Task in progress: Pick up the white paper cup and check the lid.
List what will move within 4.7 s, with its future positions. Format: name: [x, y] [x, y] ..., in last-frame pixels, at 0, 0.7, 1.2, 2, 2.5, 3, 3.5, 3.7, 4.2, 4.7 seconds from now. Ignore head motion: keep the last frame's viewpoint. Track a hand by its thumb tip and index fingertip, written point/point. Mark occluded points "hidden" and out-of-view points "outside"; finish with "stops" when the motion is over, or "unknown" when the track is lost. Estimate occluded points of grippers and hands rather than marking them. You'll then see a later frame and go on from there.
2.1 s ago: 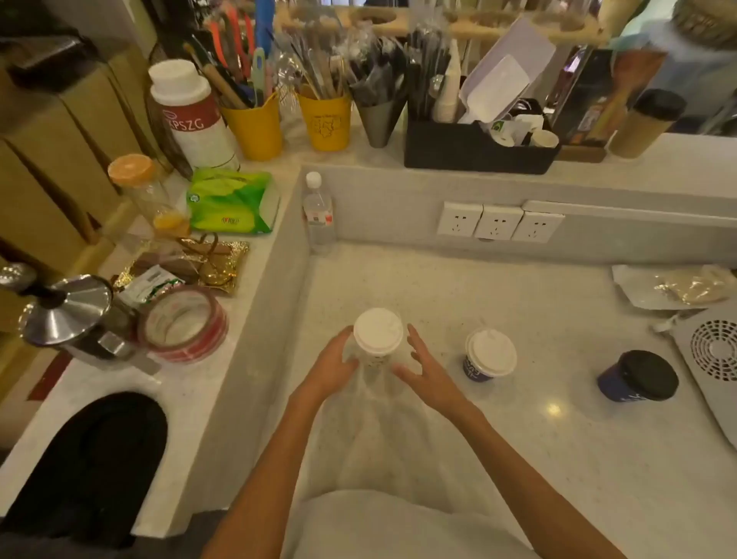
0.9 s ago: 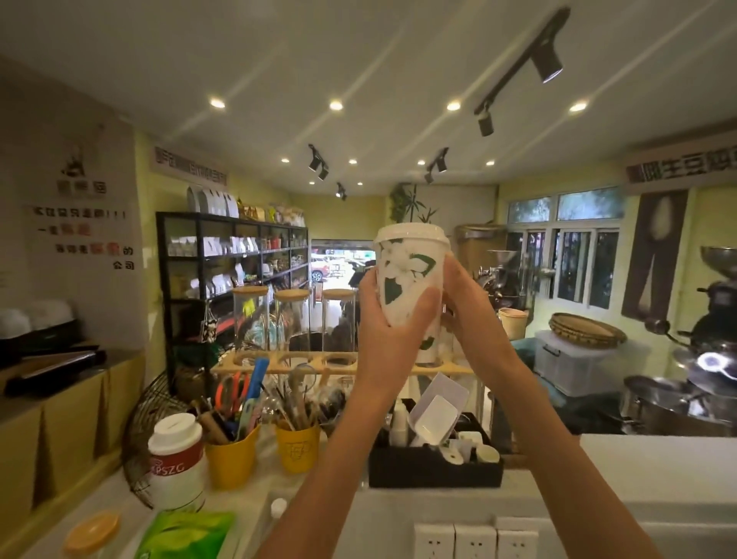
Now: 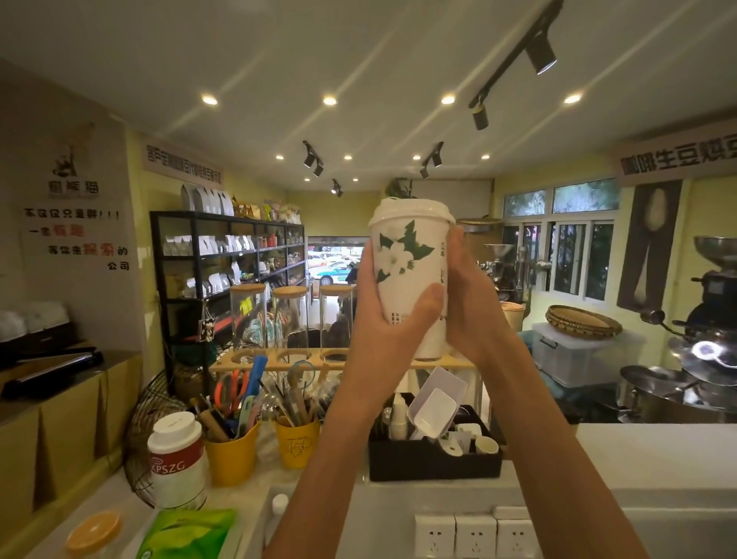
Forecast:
white jasmine paper cup with white lid: [412, 277] [420, 286] [417, 292] [388, 336] [414, 344] [412, 340] [401, 340] [422, 339] [419, 387] [419, 425]
left hand: [441, 285]/[380, 229] [433, 296]/[398, 257] [442, 324]/[374, 265] [418, 349]/[356, 314] [431, 358]/[375, 315] [433, 357]/[394, 322] [428, 373]/[402, 345] [446, 375]/[394, 307] [452, 412]/[408, 355] [432, 426]/[446, 395]
right hand: [453, 232]/[406, 234] [449, 238]/[404, 256] [394, 290]/[452, 223] [394, 376]/[421, 293] [464, 318]/[450, 294] [490, 295]/[465, 285] [474, 295]/[452, 285] [475, 295]/[475, 275] [492, 285]/[429, 297] [455, 312]/[421, 327]

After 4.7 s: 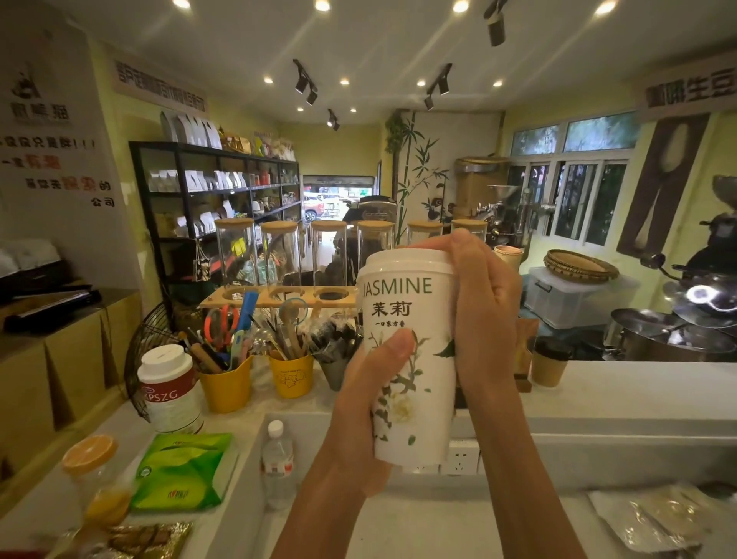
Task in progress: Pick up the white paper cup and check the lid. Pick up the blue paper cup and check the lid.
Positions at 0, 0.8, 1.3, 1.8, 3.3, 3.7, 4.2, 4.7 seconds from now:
white jasmine paper cup with white lid: [409, 355] [392, 359] [416, 365] [427, 389] outside outside outside outside
left hand: [423, 355]/[441, 325] [411, 392]/[344, 310] [428, 402]/[367, 325] [437, 411]/[451, 376] outside outside outside outside
right hand: [458, 231]/[417, 248] [426, 317]/[404, 275] [443, 303]/[413, 286] [486, 345]/[439, 262] outside outside outside outside

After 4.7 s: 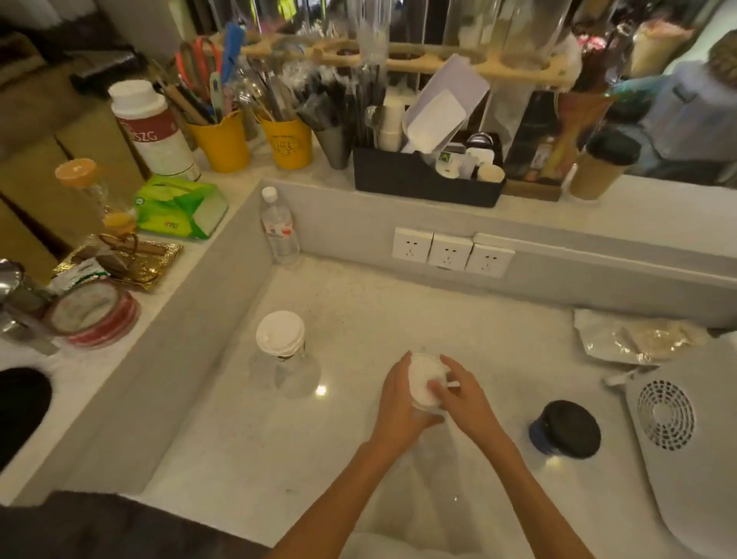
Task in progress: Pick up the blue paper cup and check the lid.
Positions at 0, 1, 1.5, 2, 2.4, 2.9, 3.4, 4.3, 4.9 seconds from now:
blue paper cup with white lid: [427, 382] [522, 356] [551, 357] [558, 353] [544, 363] [534, 364] [537, 371] [628, 460] [530, 410]
left hand: [451, 418]/[408, 355] [544, 392]/[485, 333] [564, 399]/[522, 314] [575, 381]/[537, 302] [559, 392]/[498, 314] [553, 406]/[488, 319] [527, 392]/[493, 321] [622, 417]/[599, 400] [533, 418]/[467, 353]
right hand: [431, 384]/[439, 360] [593, 346]/[567, 344] [652, 356]/[611, 360] [662, 354]/[617, 372] [658, 361]/[619, 385] [649, 368]/[605, 387] [634, 368]/[588, 360] [651, 348]/[607, 362] [529, 375]/[506, 343]

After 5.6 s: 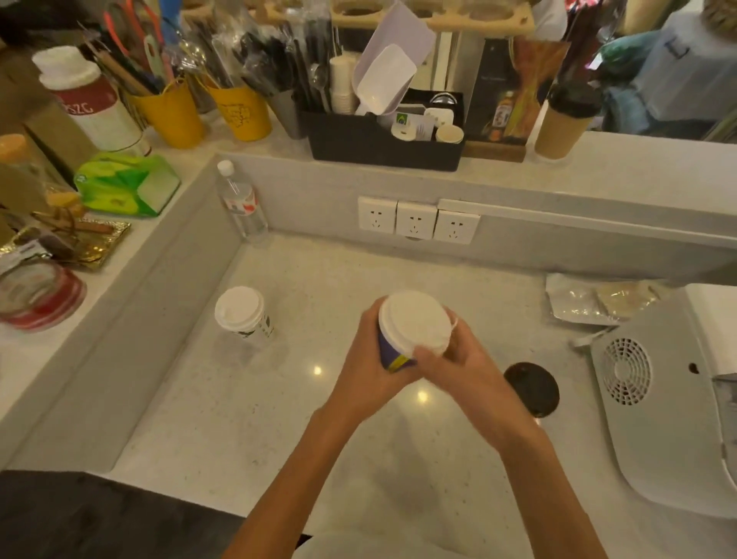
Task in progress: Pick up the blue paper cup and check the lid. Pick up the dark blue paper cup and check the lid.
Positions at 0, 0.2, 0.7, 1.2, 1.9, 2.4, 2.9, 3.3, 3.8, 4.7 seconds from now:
blue paper cup with white lid: [412, 331] [379, 372] [349, 322] [352, 337] [359, 338] stops
dark blue paper cup with black lid: [530, 390] [530, 390] [530, 390] [530, 390] [521, 394] [508, 365] [491, 338] [484, 330] [481, 314] [468, 310]
left hand: [431, 363]/[394, 297] [398, 392]/[386, 357] [360, 329]/[361, 319] [352, 355]/[348, 327] [521, 415]/[523, 379] [543, 404]/[520, 334] [526, 367]/[522, 303] [519, 368]/[496, 294] [521, 354]/[483, 283] [521, 347]/[463, 289]
right hand: [412, 348]/[424, 304] [363, 402]/[400, 357] [331, 344]/[374, 313] [347, 357]/[399, 323] [555, 417]/[569, 402] [527, 383]/[538, 320] [509, 364]/[514, 345] [515, 377]/[540, 372] [601, 371]/[594, 376] [619, 338]/[584, 359]

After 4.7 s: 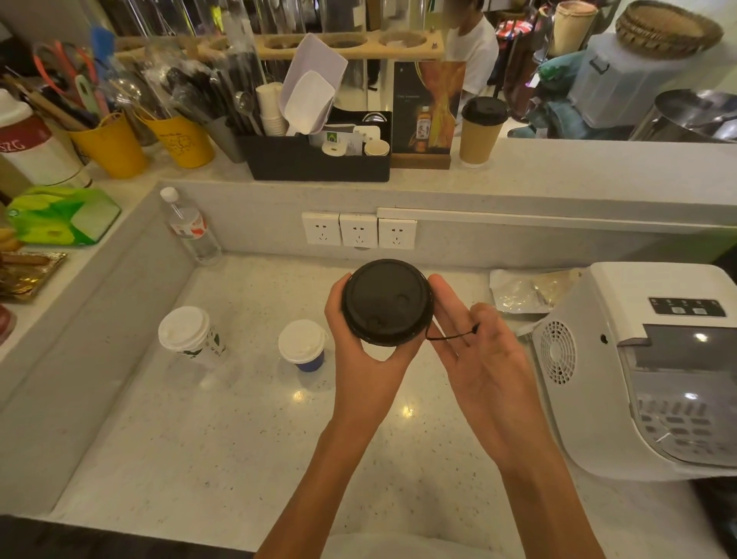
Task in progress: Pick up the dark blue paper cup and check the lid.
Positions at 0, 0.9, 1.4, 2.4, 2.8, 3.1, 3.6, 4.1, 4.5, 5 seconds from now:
dark blue paper cup with black lid: [387, 303] [396, 303] [418, 319] [451, 351] [442, 344] [423, 352] [425, 353] [424, 355] [429, 354] [422, 344]
left hand: [423, 327]/[364, 278] [420, 325]/[371, 275] [438, 343]/[408, 287] [484, 363]/[425, 293] [429, 335]/[416, 309] [451, 352]/[398, 293] [441, 360]/[404, 310] [446, 356]/[402, 311] [450, 367]/[408, 307] [437, 362]/[392, 295]
right hand: [478, 302]/[463, 328] [479, 309]/[460, 324] [433, 334]/[436, 331] [447, 341]/[470, 293] [479, 320]/[437, 320] [449, 330]/[451, 302] [460, 323]/[428, 318] [458, 327]/[427, 324] [451, 336]/[433, 327] [429, 350]/[437, 312]

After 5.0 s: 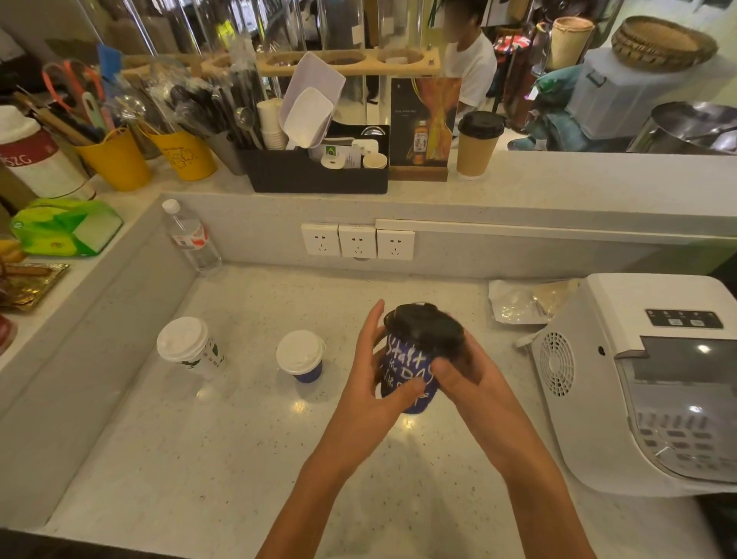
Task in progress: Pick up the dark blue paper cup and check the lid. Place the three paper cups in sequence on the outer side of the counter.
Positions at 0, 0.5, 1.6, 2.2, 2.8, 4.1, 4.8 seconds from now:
blue paper cup with white lid: [302, 357] [302, 357] [302, 357] [302, 357] [302, 357] [302, 357] [444, 212]
dark blue paper cup with black lid: [417, 356] [460, 340] [567, 179] [554, 150] stops
left hand: [432, 375]/[387, 307] [474, 331]/[439, 298] [583, 189]/[558, 161] [562, 165]/[545, 142] [526, 196]/[521, 174] [269, 367]/[270, 343] [442, 212]/[412, 183]
right hand: [423, 363]/[432, 324] [478, 329]/[478, 303] [573, 188]/[577, 154] [552, 165]/[565, 128] [567, 164]/[605, 136] [317, 355]/[335, 351] [462, 199]/[448, 209]

